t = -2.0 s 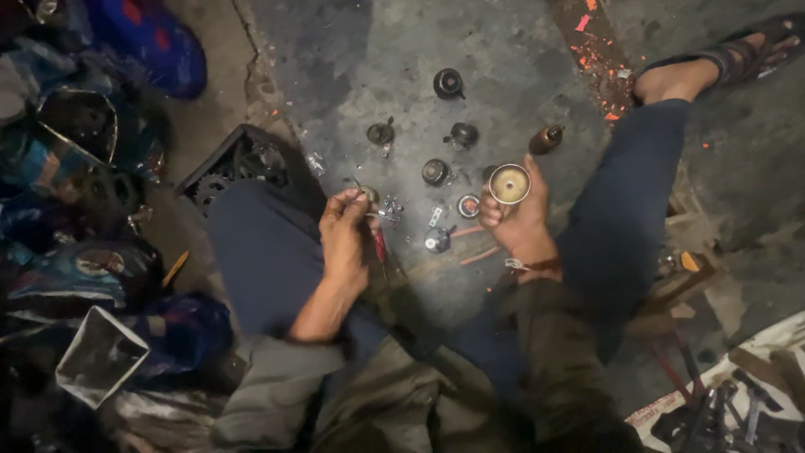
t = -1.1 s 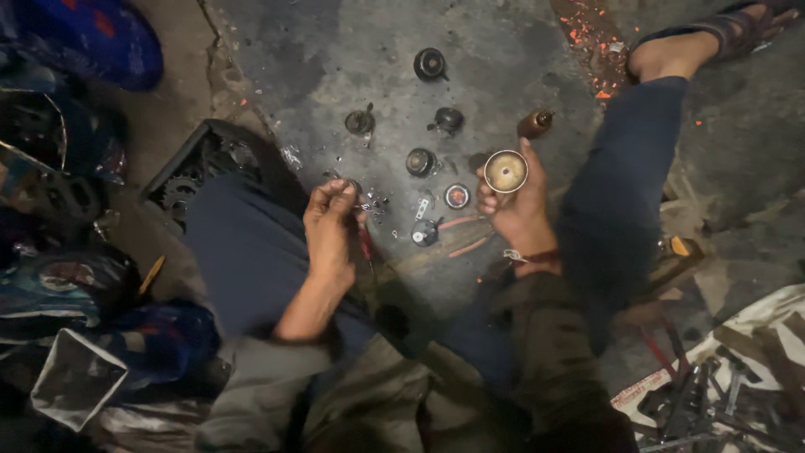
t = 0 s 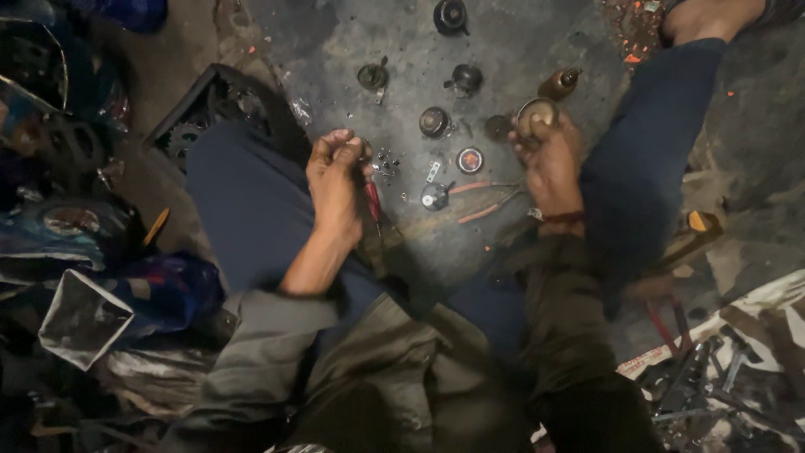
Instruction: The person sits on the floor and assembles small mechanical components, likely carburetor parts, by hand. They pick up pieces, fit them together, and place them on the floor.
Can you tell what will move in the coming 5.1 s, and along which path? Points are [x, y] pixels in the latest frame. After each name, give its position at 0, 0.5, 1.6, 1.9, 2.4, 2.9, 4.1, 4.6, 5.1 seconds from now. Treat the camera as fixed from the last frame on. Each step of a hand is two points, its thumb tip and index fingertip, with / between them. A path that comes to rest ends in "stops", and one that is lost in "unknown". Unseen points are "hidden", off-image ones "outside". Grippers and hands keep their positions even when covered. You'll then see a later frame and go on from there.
silver bell dome with brass-coloured inside: [536, 118] [527, 129] [486, 137] [512, 124] [543, 148] hidden hidden [485, 173] hidden
black bell base with white gear: [434, 196] [434, 196] [434, 196] [434, 196] [434, 196] [434, 196] [434, 155] [407, 158] [411, 170]
left hand: [357, 143]/[350, 136] [357, 144]/[353, 136] [360, 140]/[357, 133] [357, 141]/[353, 135] [336, 136]/[330, 130] [334, 134]/[329, 129] [421, 173]/[400, 138] [429, 195]/[407, 114] [421, 211]/[415, 115]
right hand: [534, 114]/[533, 104] [523, 128]/[523, 117] [507, 119]/[492, 116] [533, 119]/[522, 90] [562, 110]/[545, 120] [483, 147]/[488, 144] [443, 159]/[440, 151] [445, 170]/[447, 145] [453, 168]/[456, 157]

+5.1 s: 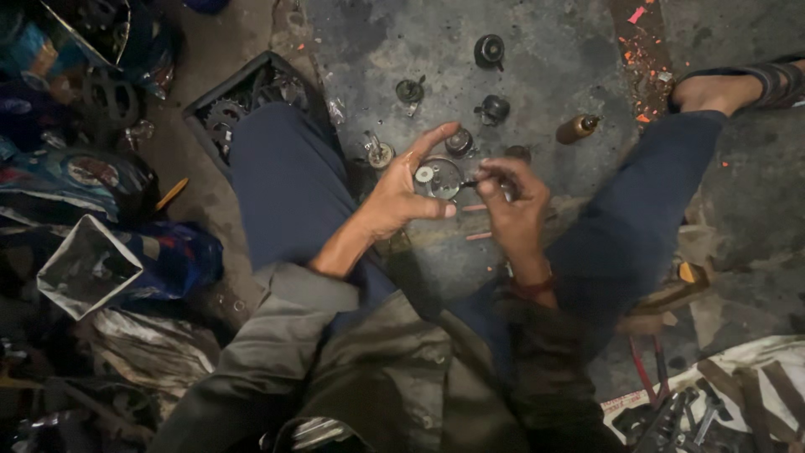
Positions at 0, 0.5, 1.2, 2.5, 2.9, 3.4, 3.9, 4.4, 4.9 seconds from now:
left hand: [449, 213]/[454, 127] [455, 214]/[438, 114] [454, 209]/[434, 108] [447, 207]/[429, 105] [447, 215]/[443, 106] [446, 211]/[435, 104] [450, 208]/[427, 103] [455, 212]/[432, 104] [457, 216]/[447, 115]
right hand: [481, 180]/[484, 171] [482, 187]/[481, 178] [482, 191]/[481, 179] [475, 197]/[476, 187] [474, 197]/[478, 187] [471, 200]/[475, 187] [472, 200]/[475, 190] [475, 198]/[477, 190] [483, 191]/[481, 182]

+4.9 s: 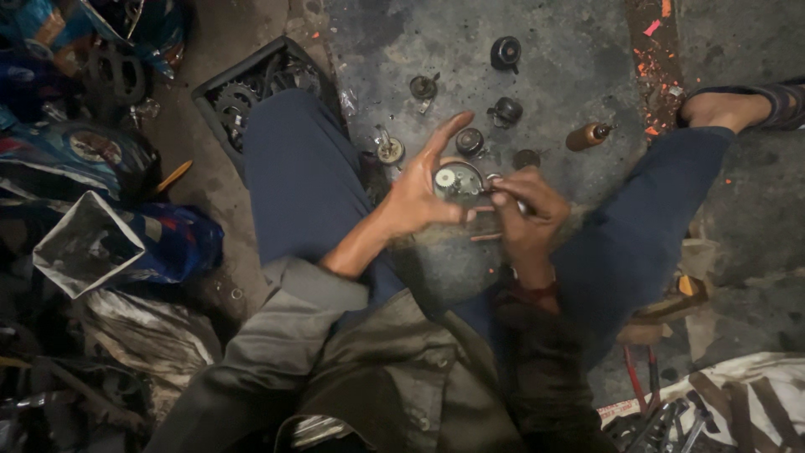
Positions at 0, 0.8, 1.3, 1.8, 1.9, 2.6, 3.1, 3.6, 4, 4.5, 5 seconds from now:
black bell base with white gear: [458, 184] [463, 180] [460, 177] [458, 168] [453, 165] [354, 49] [355, 39] [363, 45] [362, 47] [367, 47] [372, 53]
left hand: [470, 214]/[466, 111] [480, 220]/[470, 115] [475, 203]/[466, 122] [475, 198]/[462, 114] [468, 191]/[458, 106] [348, 41]/[350, 23] [355, 24]/[356, 23] [364, 28]/[362, 25] [365, 28]/[362, 26] [368, 29]/[364, 26] [374, 37]/[368, 30]
right hand: [496, 190]/[495, 181] [502, 186]/[504, 176] [503, 184]/[501, 175] [503, 184]/[499, 178] [514, 175]/[509, 173] [441, 211]/[443, 208] [441, 217]/[446, 211] [455, 203]/[459, 200] [464, 197]/[468, 191] [463, 208]/[469, 205] [446, 222]/[447, 206]

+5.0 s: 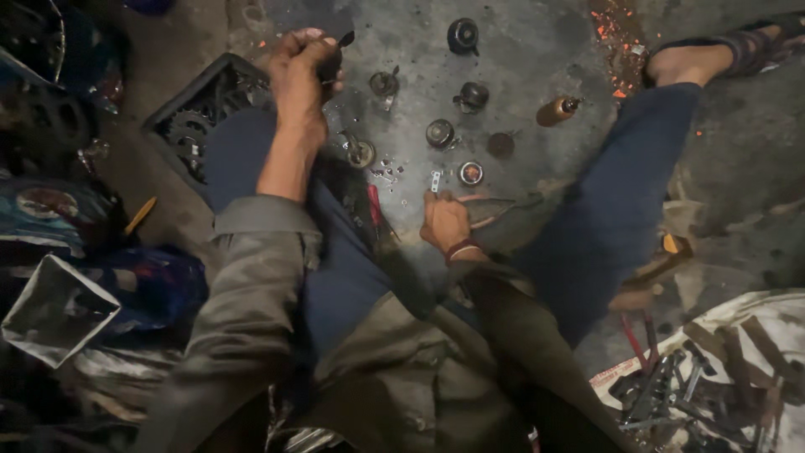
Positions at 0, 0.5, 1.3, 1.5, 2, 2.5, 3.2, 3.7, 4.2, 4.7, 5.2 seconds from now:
black bell base with white gear: [327, 62] [307, 56] [353, 106] [420, 150] [415, 200] stops
tarnished metal bell base with lever: [384, 84] [384, 84] [384, 84] [384, 84] [384, 84] [393, 82] [499, 108] [480, 162] [463, 157] [464, 151] [444, 121]
left hand: [327, 44]/[320, 38] [286, 34]/[298, 32] [351, 72]/[355, 54] [429, 141]/[427, 94] [418, 132]/[394, 108] [405, 88]/[381, 69] [503, 137]/[515, 80] [470, 196]/[498, 137] [460, 192]/[475, 133] [460, 188]/[478, 127] [450, 159]/[452, 98]
right hand: [433, 216]/[431, 201] [430, 208]/[432, 200] [420, 182]/[424, 179] [445, 161]/[440, 152] [419, 184]/[423, 175] [420, 193]/[424, 190] [523, 123]/[532, 111] [515, 160]/[515, 154] [500, 170]/[501, 162] [497, 168]/[499, 156] [554, 133]/[555, 125]

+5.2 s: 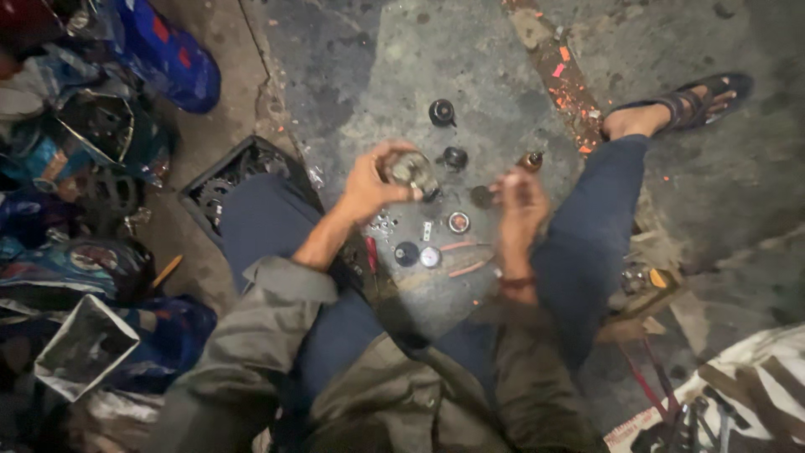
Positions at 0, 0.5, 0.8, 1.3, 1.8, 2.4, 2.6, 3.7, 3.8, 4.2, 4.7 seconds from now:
tarnished metal bell base with lever: [409, 170] [413, 171] [418, 169] [432, 182] [438, 191] [427, 192] [428, 192] [426, 195] [426, 196] [420, 192] [402, 186]
chrome bell dome with red emblem: [459, 221] [459, 221] [458, 221] [478, 192] [460, 192] [455, 191] [454, 191] [441, 193] [437, 193] [427, 173] [402, 161]
left hand: [417, 199]/[416, 154] [424, 201]/[424, 152] [429, 204]/[427, 152] [438, 212]/[440, 161] [447, 220]/[446, 171] [451, 218]/[444, 166] [451, 218]/[442, 169] [439, 222]/[452, 169] [436, 220]/[452, 167] [409, 193]/[437, 155] [377, 180]/[415, 147]
right hand: [507, 180]/[508, 174] [452, 231]/[459, 216] [455, 228]/[465, 216] [503, 205]/[486, 167] [467, 217]/[473, 172] [464, 216]/[471, 173] [466, 216]/[472, 172] [454, 216]/[454, 176] [443, 217]/[448, 175] [438, 212]/[480, 151] [453, 208]/[467, 175]

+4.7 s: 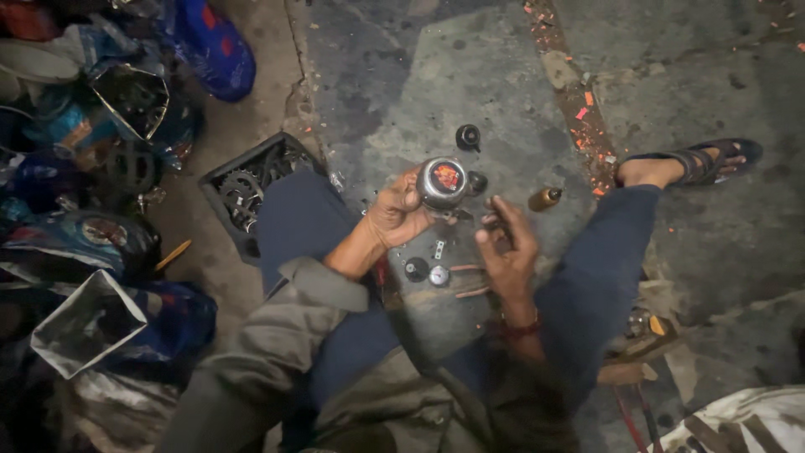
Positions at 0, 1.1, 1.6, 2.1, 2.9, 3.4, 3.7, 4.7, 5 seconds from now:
tarnished metal bell base with lever: [441, 205] [441, 198] [450, 202] [454, 206] [461, 207] [465, 221] [460, 216] [423, 229] [423, 229]
chrome bell dome with red emblem: [444, 181] [436, 174] [446, 180] [451, 185] [525, 241] hidden hidden hidden hidden
left hand: [413, 196]/[451, 166] [406, 191]/[445, 158] [419, 199]/[450, 162] [422, 200]/[459, 168] [448, 232]/[472, 185] [465, 253]/[478, 204] [465, 249]/[478, 187] [391, 146]/[383, 136] [404, 150]/[395, 138]
right hand: [479, 230]/[496, 199] [479, 224]/[486, 210] [460, 229]/[466, 222] [480, 215]/[486, 204] [538, 227]/[533, 207] [482, 224]/[485, 224] [485, 221]/[488, 223] [438, 227]/[452, 225] [456, 249]/[469, 240]

